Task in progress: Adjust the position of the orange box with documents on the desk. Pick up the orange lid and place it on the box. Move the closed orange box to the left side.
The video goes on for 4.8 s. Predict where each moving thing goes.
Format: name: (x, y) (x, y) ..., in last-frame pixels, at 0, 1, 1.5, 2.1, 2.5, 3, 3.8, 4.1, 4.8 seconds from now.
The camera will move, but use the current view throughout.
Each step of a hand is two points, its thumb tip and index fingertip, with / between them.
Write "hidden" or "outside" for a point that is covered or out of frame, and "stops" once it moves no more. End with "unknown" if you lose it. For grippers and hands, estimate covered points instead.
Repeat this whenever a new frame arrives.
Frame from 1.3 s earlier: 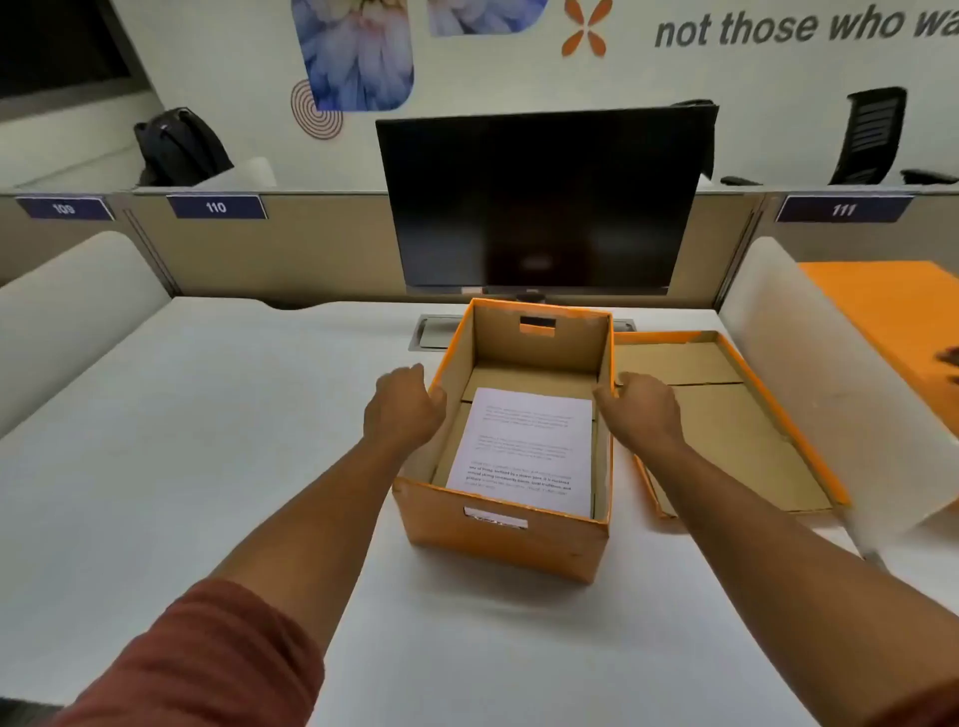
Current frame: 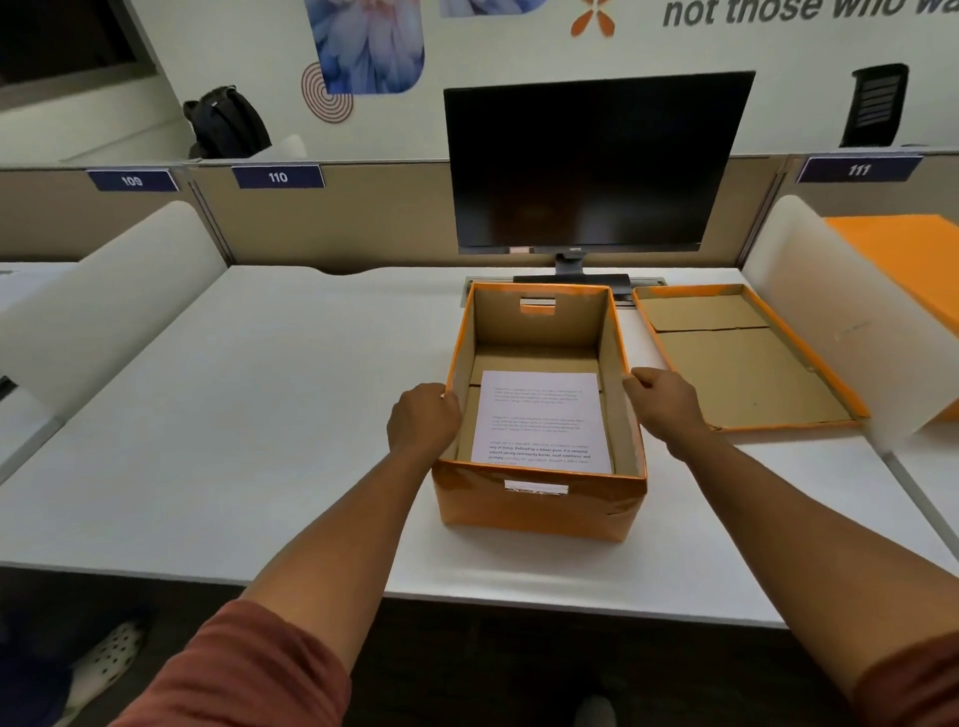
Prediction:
orange box lid: (737, 360) (737, 360) (755, 344) (677, 255) (633, 149) (545, 184) (544, 361) (545, 366) (544, 374)
left hand: (448, 389)/(448, 412) (664, 333)/(653, 316) (654, 324)/(646, 311) (646, 310)/(631, 290) (612, 301)/(610, 306) (454, 319)/(484, 332) (438, 382)/(449, 412) (446, 386)/(448, 416) (455, 405)/(447, 411)
right hand: (631, 377)/(632, 402) (698, 412)/(709, 406) (729, 394)/(722, 401) (788, 269)/(785, 260) (842, 209)/(827, 190) (726, 303)/(712, 281) (645, 412)/(641, 436) (646, 418)/(642, 440) (639, 437)/(639, 442)

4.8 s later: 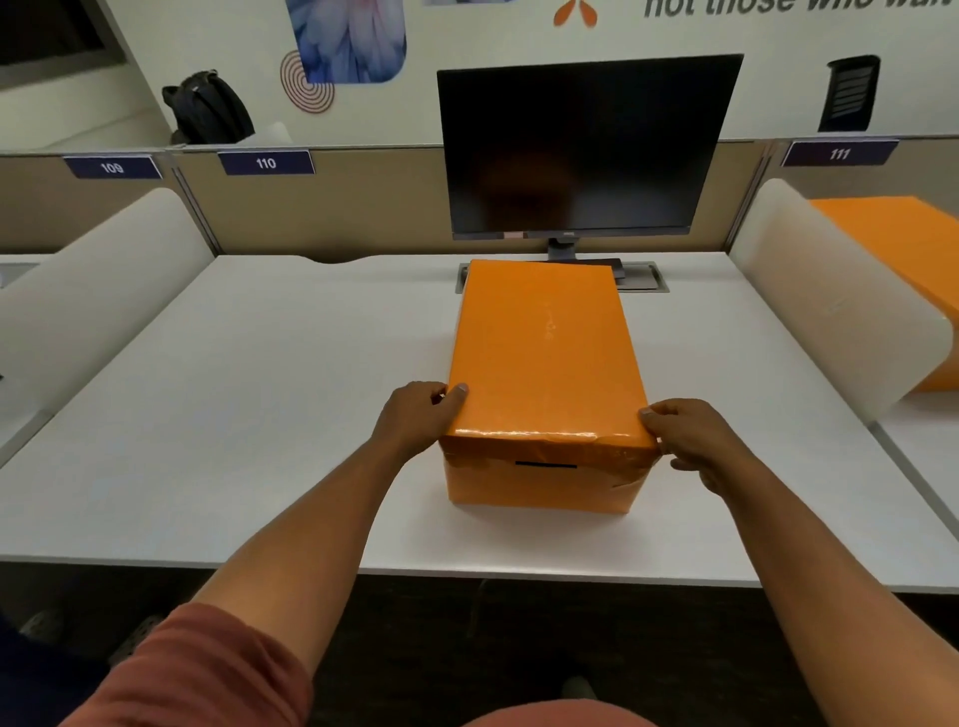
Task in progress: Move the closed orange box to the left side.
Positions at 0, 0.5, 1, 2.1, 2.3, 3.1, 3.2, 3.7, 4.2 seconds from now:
orange cardboard box: (542, 480) (542, 480) (546, 472) (501, 464) (448, 450) (284, 365) (260, 366) (145, 353) (109, 352)
orange box lid: (545, 354) (544, 361) (544, 373) (505, 346) (458, 333) (294, 282) (276, 283) (189, 275) (157, 277)
left hand: (462, 383)/(452, 391) (497, 322)/(477, 301) (482, 308)/(473, 305) (427, 338)/(418, 353) (375, 329)/(373, 344) (212, 285)/(215, 298) (194, 283)/(197, 298) (106, 275)/(109, 284) (93, 281)/(98, 283)
right hand: (642, 409)/(642, 415) (597, 326)/(611, 307) (572, 310)/(592, 314) (576, 343)/(585, 349) (523, 329)/(533, 333) (349, 272)/(361, 278) (330, 274)/(343, 280) (237, 273)/(254, 279) (195, 272)/(228, 272)

